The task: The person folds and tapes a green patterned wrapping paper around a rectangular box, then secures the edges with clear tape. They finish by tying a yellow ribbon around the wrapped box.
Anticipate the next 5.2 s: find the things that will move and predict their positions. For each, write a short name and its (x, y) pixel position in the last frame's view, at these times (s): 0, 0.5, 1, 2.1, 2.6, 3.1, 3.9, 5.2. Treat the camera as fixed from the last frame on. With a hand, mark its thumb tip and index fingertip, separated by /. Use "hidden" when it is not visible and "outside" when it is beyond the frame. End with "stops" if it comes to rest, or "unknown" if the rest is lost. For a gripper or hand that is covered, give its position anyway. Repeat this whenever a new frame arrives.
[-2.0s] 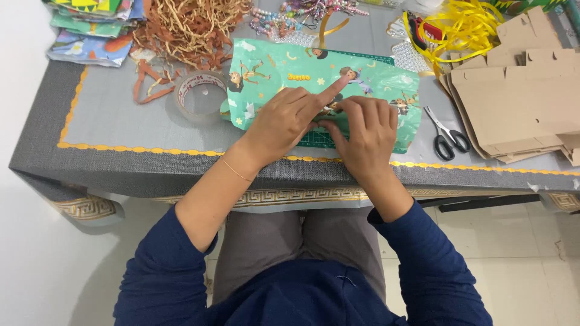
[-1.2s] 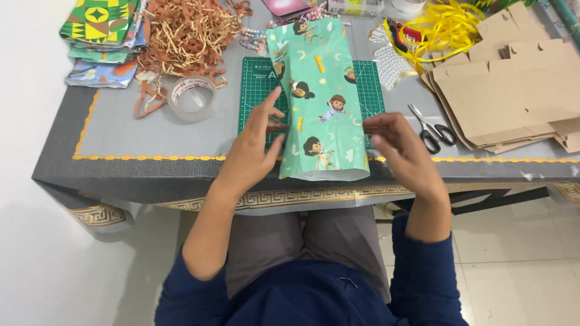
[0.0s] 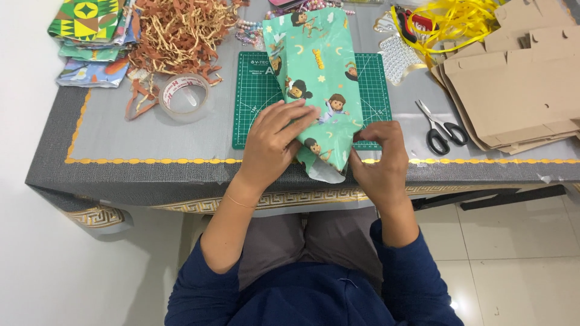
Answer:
left hand: (310, 133)/(320, 113) (316, 186)/(312, 155) (323, 188)/(317, 156) (320, 153)/(318, 152) (309, 185)/(308, 158) (312, 184)/(315, 177) (305, 118)/(312, 122) (307, 125)/(303, 135)
right hand: (351, 139)/(364, 137) (339, 175)/(343, 157) (330, 185)/(337, 161) (321, 186)/(336, 164) (331, 178)/(334, 170) (346, 177)/(339, 170) (358, 120)/(356, 129) (325, 149)/(319, 155)

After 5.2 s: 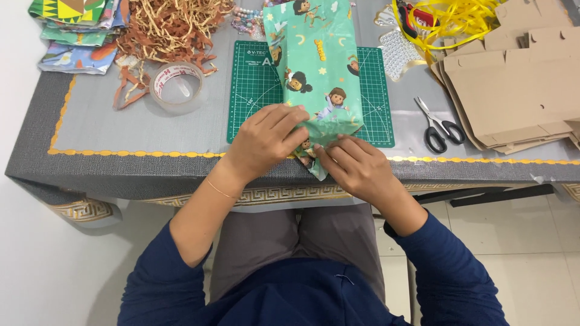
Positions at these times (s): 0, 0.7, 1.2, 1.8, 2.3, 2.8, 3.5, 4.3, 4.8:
left hand: (306, 121)/(301, 130) (311, 133)/(302, 124) (313, 138)/(297, 73) (316, 134)/(298, 77) (309, 140)/(294, 106) (327, 180)/(316, 166) (320, 168)/(320, 169) (321, 174)/(321, 146) (305, 168)/(316, 139)
right hand: (324, 146)/(317, 151) (340, 122)/(343, 103) (325, 135)/(332, 101) (321, 156)/(314, 156) (354, 149)/(342, 144) (328, 133)/(337, 127) (328, 127)/(338, 122) (327, 133)/(336, 122) (318, 154)/(318, 156)

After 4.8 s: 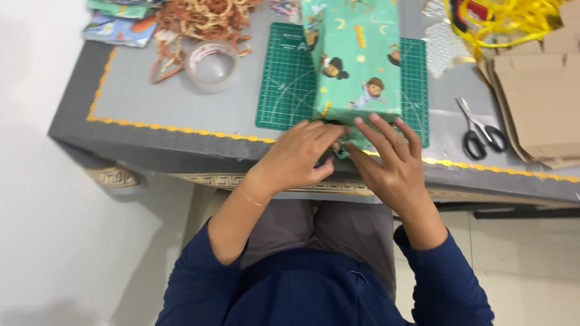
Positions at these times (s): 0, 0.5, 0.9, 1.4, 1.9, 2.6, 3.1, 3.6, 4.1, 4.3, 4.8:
box in green patterned wrapping paper: (357, 69) (359, 70) (359, 72) (358, 73) (358, 75) (357, 73) (356, 70) (361, 83) stops
roll of clear tape: (212, 66) (212, 66) (212, 66) (212, 66) (212, 66) (212, 66) (210, 62) (323, 179) (327, 199) (332, 201) (336, 202)
left hand: (332, 160)/(346, 132) (331, 163)/(350, 144) (329, 159)/(347, 138) (335, 172)/(340, 163) (349, 167)/(346, 164) (339, 171)/(333, 155) (222, 81)/(217, 75) (300, 210)/(305, 201) (318, 214)/(327, 206) (313, 218)/(326, 215) (329, 241)/(337, 193)
right hand: (347, 148)/(347, 150) (346, 181)/(347, 165) (342, 172)/(343, 152) (354, 153)/(350, 146) (353, 151)/(351, 147) (345, 160)/(350, 147) (332, 188)/(352, 149) (348, 182)/(374, 151) (346, 183)/(344, 190) (353, 172)/(355, 174) (329, 188)/(338, 171)

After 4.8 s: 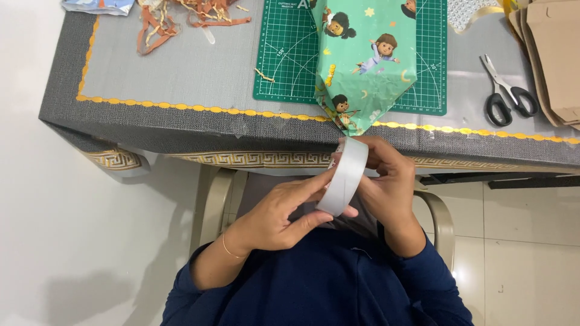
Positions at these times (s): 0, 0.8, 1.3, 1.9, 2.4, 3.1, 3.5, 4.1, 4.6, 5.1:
roll of clear tape: (343, 177) (316, 147) (318, 142) (316, 144) (317, 145) (315, 150) (314, 147) (334, 138) stops
left hand: (336, 218)/(344, 166) (334, 180)/(329, 145) (336, 175)/(335, 144) (335, 175)/(336, 143) (336, 176)/(338, 144) (332, 176)/(340, 145) (331, 175)/(341, 143) (338, 164)/(356, 139) (341, 156)/(353, 133) (350, 161)/(355, 135)
right hand: (335, 161)/(345, 143) (340, 160)/(339, 159) (347, 156)/(347, 152) (346, 157)/(346, 154) (348, 157)/(350, 158) (348, 155)/(351, 153) (351, 157)/(354, 156) (364, 159)/(367, 159) (367, 158)/(364, 151) (361, 159)/(367, 154)

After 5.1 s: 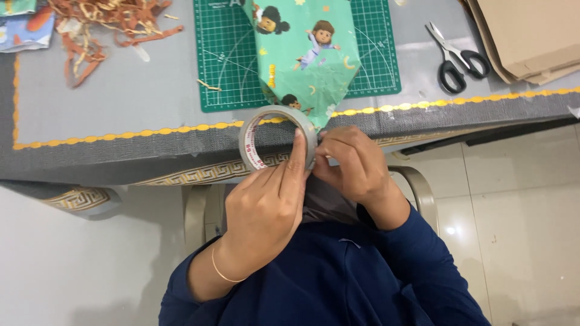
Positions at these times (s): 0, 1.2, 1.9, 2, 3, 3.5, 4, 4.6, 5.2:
roll of clear tape: (277, 141) (275, 147) (278, 153) (280, 154) (260, 168) (182, 120) (168, 90) (176, 97) (180, 99)
black-handled scissors: (455, 59) (455, 59) (455, 59) (455, 59) (451, 59) (449, 59) (421, 24) (208, 54) (184, 45)
left hand: (305, 160)/(302, 134) (305, 174)/(302, 145) (309, 178)/(296, 144) (312, 181)/(297, 144) (268, 165)/(273, 141) (196, 111)/(199, 78) (193, 99)/(184, 60) (207, 110)/(194, 63) (210, 113)/(195, 65)
right hand: (316, 156)/(322, 149) (318, 155)/(320, 162) (332, 151)/(327, 161) (330, 156)/(327, 159) (412, 48)/(410, 32) (465, 66)/(483, 48) (443, 55)/(450, 18) (289, 98)/(265, 64) (284, 88)/(262, 67)

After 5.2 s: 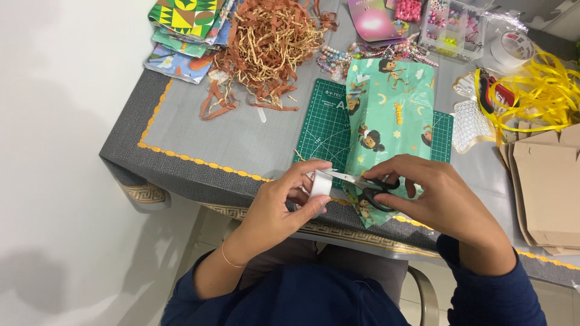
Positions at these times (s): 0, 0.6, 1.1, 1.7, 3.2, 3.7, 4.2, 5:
roll of clear tape: (319, 191) (263, 130) (264, 118) stops
black-handled scissors: (364, 186) (485, 170) (492, 184) stops
small strip of clear tape: hidden hidden hidden (399, 149) (415, 141) (402, 194) (391, 186) (393, 180)
left hand: (325, 201)/(329, 166) (284, 149)/(286, 115) (355, 181)/(349, 137) (368, 182)/(397, 153) (383, 188)/(406, 146) (383, 187)/(399, 138) (391, 186)/(399, 138) (391, 184)/(404, 142)
right hand: (375, 199)/(366, 179) (476, 186)/(497, 178) (462, 207)/(454, 207) (381, 215)/(376, 212) (417, 137)/(418, 132) (406, 196)/(410, 200) (395, 180)/(400, 189) (394, 177)/(411, 164)

